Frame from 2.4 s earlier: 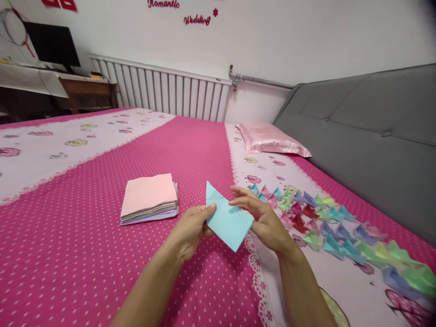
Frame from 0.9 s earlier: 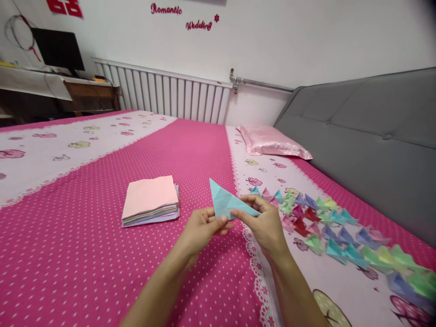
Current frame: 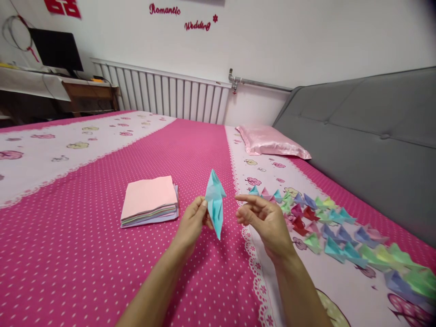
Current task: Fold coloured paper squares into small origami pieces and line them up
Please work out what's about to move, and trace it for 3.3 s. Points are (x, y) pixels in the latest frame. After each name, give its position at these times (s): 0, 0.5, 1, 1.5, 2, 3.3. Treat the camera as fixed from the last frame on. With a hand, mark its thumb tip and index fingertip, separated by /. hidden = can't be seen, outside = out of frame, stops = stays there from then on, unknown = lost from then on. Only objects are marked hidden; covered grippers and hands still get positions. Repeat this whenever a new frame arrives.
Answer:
light blue origami paper: (215, 203) (231, 222) (232, 221) (237, 221) (237, 218) (234, 217)
left hand: (214, 200)/(213, 209) (226, 210)/(226, 221) (225, 209)/(225, 220) (229, 211)/(228, 221) (226, 204)/(220, 208) (223, 214)/(230, 195)
right hand: (238, 209)/(236, 197) (242, 203)/(238, 196) (237, 207)/(234, 199) (229, 217)/(227, 213) (227, 213)/(226, 201) (241, 214)/(232, 199)

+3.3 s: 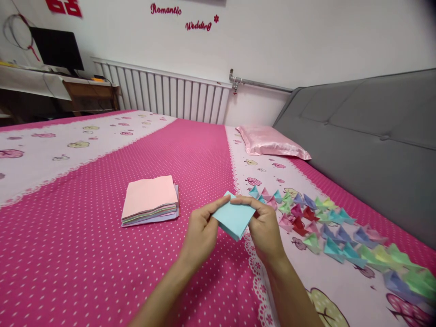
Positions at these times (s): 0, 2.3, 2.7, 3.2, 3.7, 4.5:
light blue origami paper: (234, 216) (200, 259) outside outside outside outside
right hand: (241, 214)/(232, 199) (208, 265)/(208, 253) outside outside outside outside

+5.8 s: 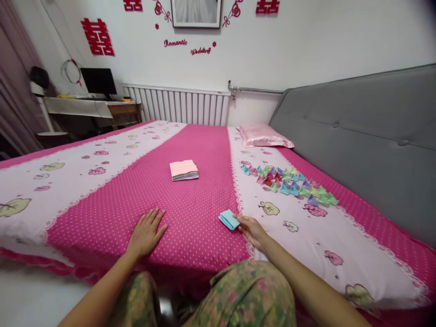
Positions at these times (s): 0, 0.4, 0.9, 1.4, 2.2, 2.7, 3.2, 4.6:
light blue origami paper: (229, 220) (228, 214) (210, 200) (215, 203) (212, 199) (212, 200) stops
left hand: (166, 226)/(164, 212) (172, 210)/(169, 208) (211, 194)/(213, 199) (216, 197)/(219, 203) (209, 195)/(212, 197) (208, 197)/(212, 198) (207, 198)/(212, 197) (209, 199)/(214, 201)
right hand: (237, 217)/(235, 215) (234, 206)/(230, 208) (212, 198)/(212, 198) (215, 197)/(213, 196) (215, 210)/(211, 197) (216, 205)/(213, 198) (218, 204)/(214, 198) (214, 205)/(210, 201)

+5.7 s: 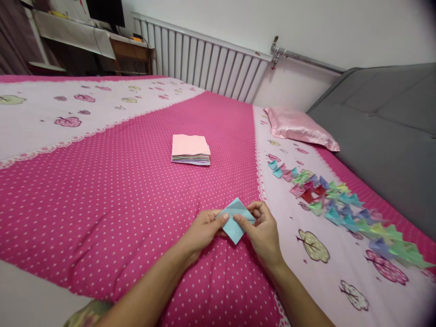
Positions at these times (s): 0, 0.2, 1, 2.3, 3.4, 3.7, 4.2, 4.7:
light blue origami paper: (236, 221) (233, 217) (223, 228) (229, 232) (230, 213) (229, 212) (230, 211) (233, 209)
left hand: (235, 214)/(242, 222) (232, 211)/(239, 218) (226, 206)/(227, 219) (216, 200)/(217, 206) (231, 212)/(230, 210) (229, 210)/(230, 214) (223, 208)/(231, 211) (229, 209)/(232, 222)
right hand: (237, 215)/(247, 210) (239, 213)/(248, 205) (235, 217)/(235, 212) (237, 221)/(237, 210) (237, 215)/(240, 198) (237, 216)/(238, 199) (240, 224)/(229, 211) (232, 221)/(227, 215)

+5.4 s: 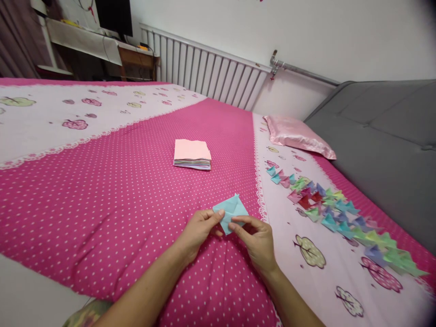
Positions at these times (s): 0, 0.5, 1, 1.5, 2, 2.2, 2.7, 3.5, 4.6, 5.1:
light blue origami paper: (231, 213) (230, 215) (229, 215) (231, 214) (232, 216) (234, 217) (236, 216) (238, 219) (239, 227) (234, 212)
left hand: (227, 210)/(230, 226) (218, 204)/(222, 217) (216, 204)/(219, 219) (212, 200)/(222, 211) (223, 209)/(228, 215) (222, 210)/(227, 218) (226, 210)/(229, 216) (239, 232)/(235, 232) (232, 236)/(234, 239) (234, 225)/(234, 224)
right hand: (231, 224)/(232, 219) (230, 224)/(231, 216) (229, 225)/(232, 214) (230, 223)/(236, 207) (233, 222)/(234, 207) (234, 223)/(228, 212) (234, 226)/(225, 219) (234, 222)/(236, 215) (236, 222)/(234, 221) (242, 219)/(249, 200)

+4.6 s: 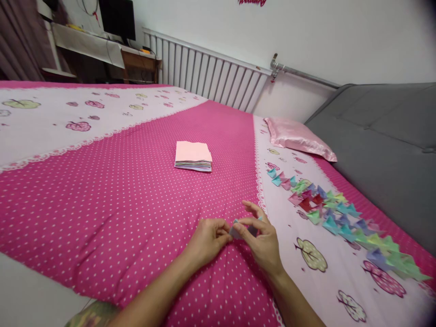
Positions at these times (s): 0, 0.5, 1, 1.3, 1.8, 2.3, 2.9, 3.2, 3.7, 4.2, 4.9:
light blue origami paper: (240, 229) (235, 214) (236, 213) (235, 218) (235, 219) (232, 214) (230, 211) (231, 214) (240, 220) (236, 232) (234, 221)
left hand: (233, 239)/(235, 241) (235, 228)/(235, 227) (234, 225)/(237, 220) (234, 225)/(237, 222) (235, 223)/(232, 209) (231, 219)/(232, 221) (230, 217)/(227, 222) (230, 222)/(226, 227) (235, 221)/(231, 227) (233, 222)/(228, 229) (229, 215)/(226, 221)
right hand: (236, 224)/(235, 223) (243, 221)/(249, 202) (240, 223)/(243, 206) (241, 224)/(240, 212) (241, 223)/(235, 221) (244, 220)/(241, 217) (247, 219)/(242, 223) (246, 218)/(242, 215) (243, 219)/(241, 226) (240, 219)/(239, 232) (236, 221)/(235, 233)

